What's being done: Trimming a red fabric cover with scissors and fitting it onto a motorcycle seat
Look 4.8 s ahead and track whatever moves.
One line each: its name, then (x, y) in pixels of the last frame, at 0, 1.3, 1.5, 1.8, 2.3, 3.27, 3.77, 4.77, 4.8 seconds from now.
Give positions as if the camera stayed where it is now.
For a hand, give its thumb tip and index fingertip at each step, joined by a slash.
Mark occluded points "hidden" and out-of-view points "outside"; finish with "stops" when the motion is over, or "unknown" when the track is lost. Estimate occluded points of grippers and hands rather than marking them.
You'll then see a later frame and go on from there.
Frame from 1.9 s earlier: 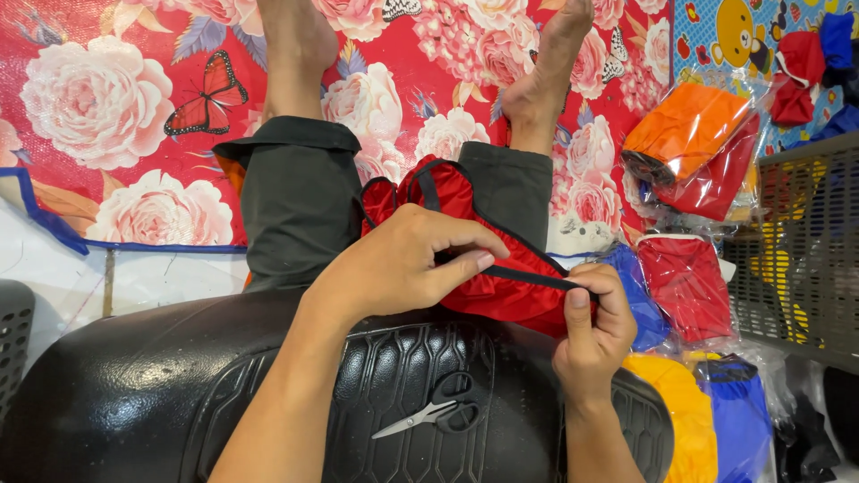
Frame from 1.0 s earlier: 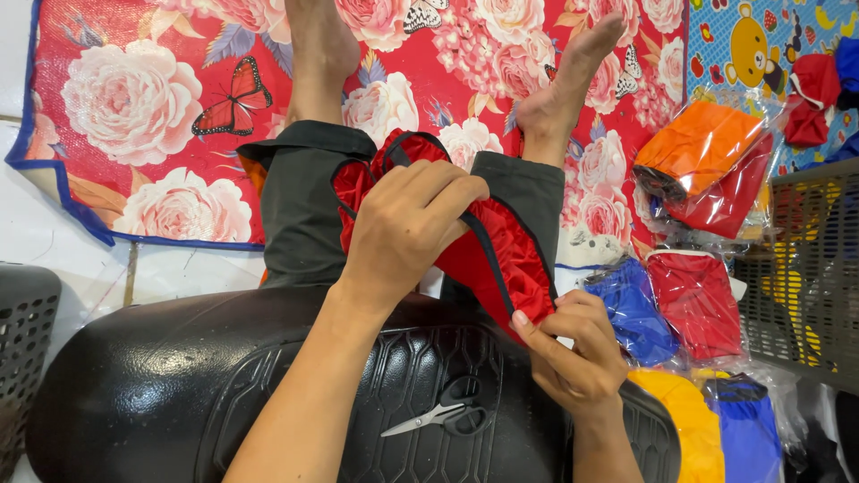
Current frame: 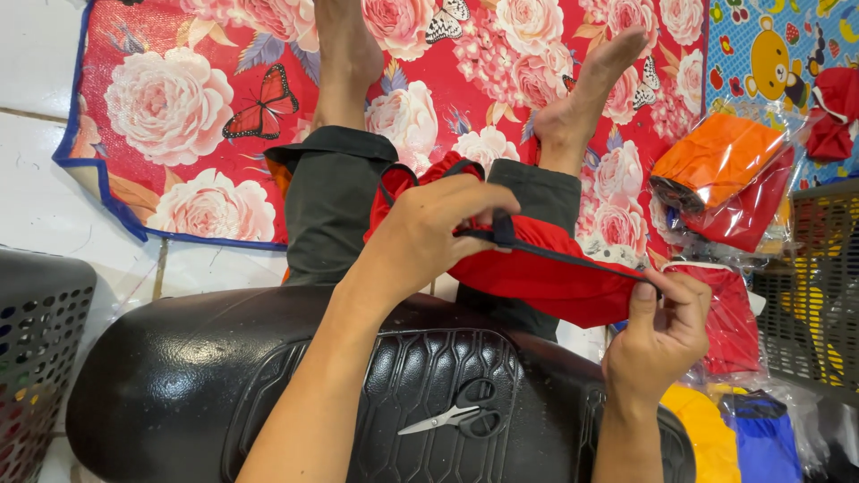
red fabric seat cover: (517, 262) (514, 274) (513, 273) (513, 275) (579, 396) outside outside (462, 455) (459, 449)
left hand: (490, 250)/(509, 210) (513, 234)/(484, 277) (511, 232)/(481, 278) (506, 247)/(508, 250) (545, 431)/(597, 395) outside outside outside outside
right hand: (641, 284)/(642, 279) (635, 260)/(647, 255) (638, 259)/(644, 256) (651, 259)/(650, 255) (782, 430)/(769, 421) outside outside outside outside

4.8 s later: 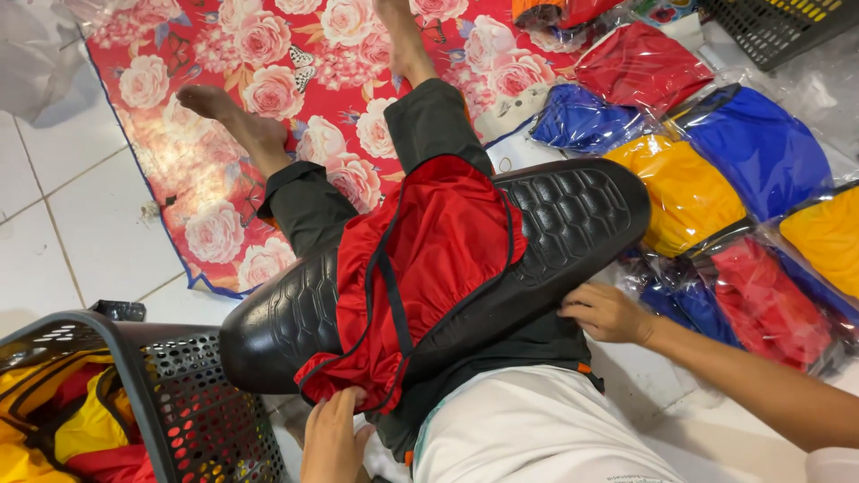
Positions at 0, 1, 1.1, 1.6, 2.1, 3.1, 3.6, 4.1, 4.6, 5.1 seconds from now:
red fabric seat cover: (423, 262) (487, 335) (463, 328) (446, 286) (438, 303) (493, 270) (477, 250) (443, 234) (461, 268) (457, 299)
yellow cover in a clear plastic bag: (680, 195) (680, 195) (680, 195) (680, 195) (680, 195) (680, 195) (680, 195) (680, 195) (680, 195) (677, 177)
right hand: (577, 312)/(563, 307) (688, 184)/(665, 180) (644, 171)/(631, 164) (647, 166)/(651, 164) (636, 178)/(641, 179) (654, 209)/(652, 211) (646, 165)/(639, 157) (593, 135)/(585, 142) (644, 137)/(644, 138) (649, 214)/(664, 186)

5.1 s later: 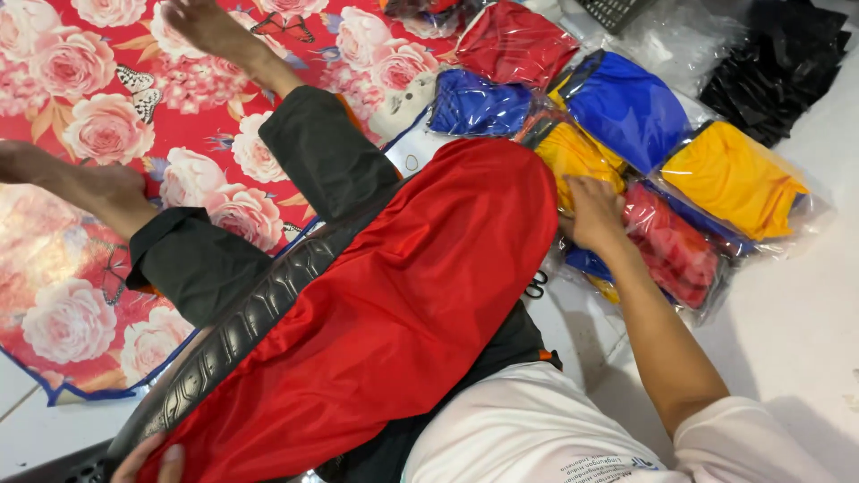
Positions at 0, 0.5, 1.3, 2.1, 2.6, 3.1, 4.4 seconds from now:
red fabric seat cover: (396, 315) (390, 288) hidden (387, 325) (411, 276) (416, 279) (353, 341)
yellow cover in a clear plastic bag: (580, 161) (602, 152) (582, 146) (595, 156) stops
left hand: (188, 302)/(177, 294) (207, 217)/(199, 211) unknown
right hand: (564, 207)/(572, 179) (551, 204)/(551, 201) (614, 176)/(640, 141) (533, 273)/(539, 259) (522, 304)/(511, 293) (502, 265)/(499, 251) (445, 182)/(446, 173)

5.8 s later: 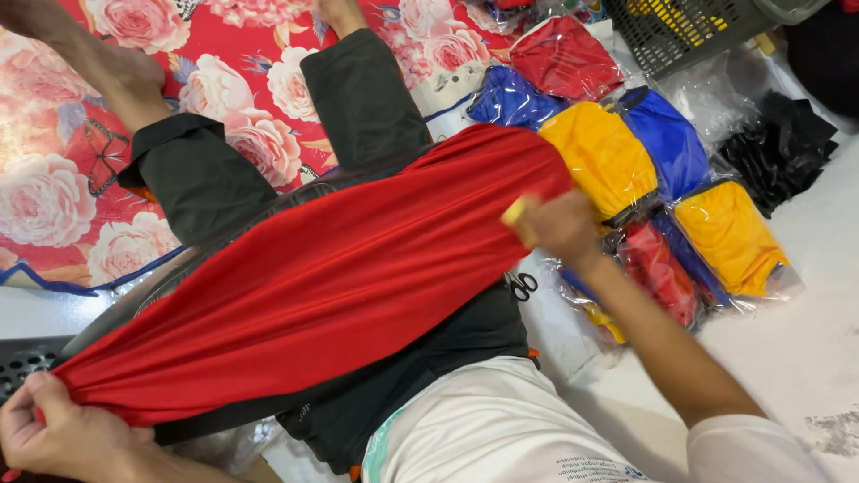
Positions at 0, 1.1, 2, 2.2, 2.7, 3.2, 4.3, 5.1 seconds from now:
red fabric seat cover: (336, 275) (357, 261) (374, 235) (373, 242) (309, 293) (325, 285) (363, 284) (377, 280)
yellow sponge: (519, 217) (580, 124) (205, 351) (187, 357) (471, 189) (546, 200) (496, 190) (570, 174)
left hand: (29, 379)/(43, 380) (52, 370)/(56, 367) (31, 395)/(81, 361) (38, 411)/(54, 383) (53, 415)/(40, 394) (50, 446)/(33, 416) (125, 424)/(70, 407) (86, 433)/(91, 403)
right hand: (521, 215)/(524, 208) (584, 122)/(575, 96) (224, 352)/(222, 339) (184, 374)/(186, 354) (477, 184)/(488, 162) (548, 189)/(554, 180) (483, 212)/(513, 175) (567, 179)/(580, 172)

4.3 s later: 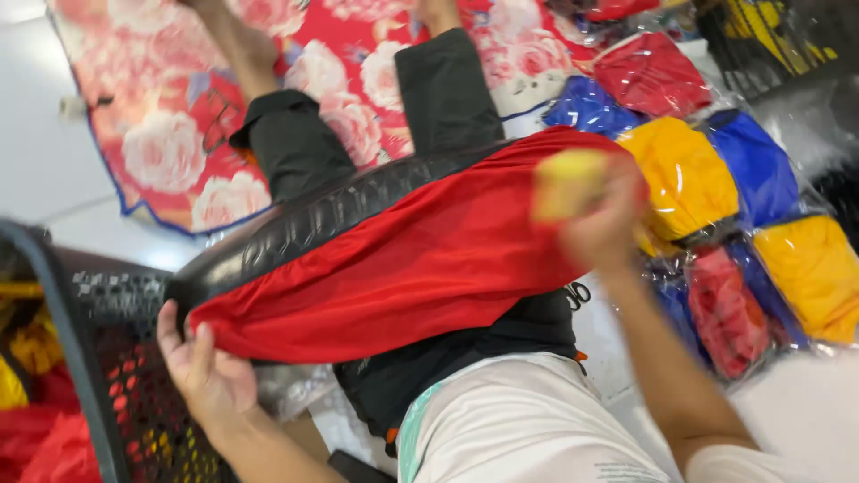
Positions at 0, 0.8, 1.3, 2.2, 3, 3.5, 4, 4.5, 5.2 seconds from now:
red fabric seat cover: (423, 255) (434, 257) (466, 239) (444, 251) (532, 225) (563, 129) (446, 215) (416, 201) (393, 221)
yellow sponge: (568, 185) (644, 183) (265, 302) hidden hidden hidden hidden hidden hidden
left hand: (207, 329)/(167, 304) (173, 330)/(182, 306) (205, 329)/(192, 313) (199, 331)/(188, 323) (403, 247)/(396, 223) (363, 220)/(316, 194) (257, 296)/(271, 329) (242, 292)/(251, 314) (202, 345)/(185, 325)
right hand: (551, 205)/(588, 173) (640, 188)/(655, 182) (285, 292)/(293, 286) (613, 246)/(605, 239) (661, 194)/(663, 196) (792, 77)/(787, 63) (631, 133)/(627, 110) (553, 165)/(558, 152) (548, 178)/(557, 172)

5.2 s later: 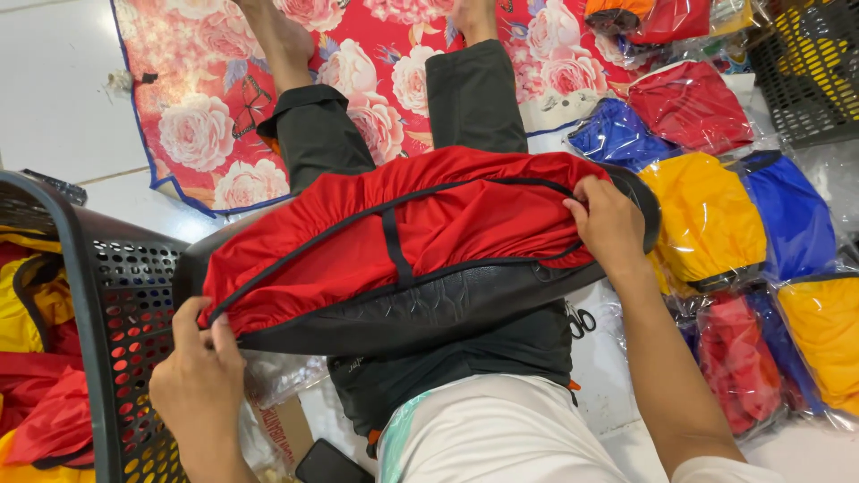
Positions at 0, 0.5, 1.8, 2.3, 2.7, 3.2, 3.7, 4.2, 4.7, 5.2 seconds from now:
red fabric seat cover: (409, 228) (403, 229) (373, 207) (439, 266) (425, 187) (416, 207) (409, 215) (401, 216) (396, 214) (397, 211)
left hand: (214, 325)/(202, 303) (199, 315)/(197, 306) outside (133, 310)/(143, 270) (144, 330)/(127, 283) (216, 329)/(200, 300) (223, 349)/(202, 326) (224, 355)/(202, 337) (363, 280)/(376, 268) (368, 250)/(377, 242)
right hand: (571, 203)/(581, 198) (590, 219)/(587, 214) (742, 152)/(719, 128) (703, 180)/(711, 167) (686, 185)/(711, 172) (621, 226)/(631, 214) (616, 235)/(624, 230) (614, 240)/(613, 235) (454, 287)/(448, 276) (427, 278)/(429, 278)

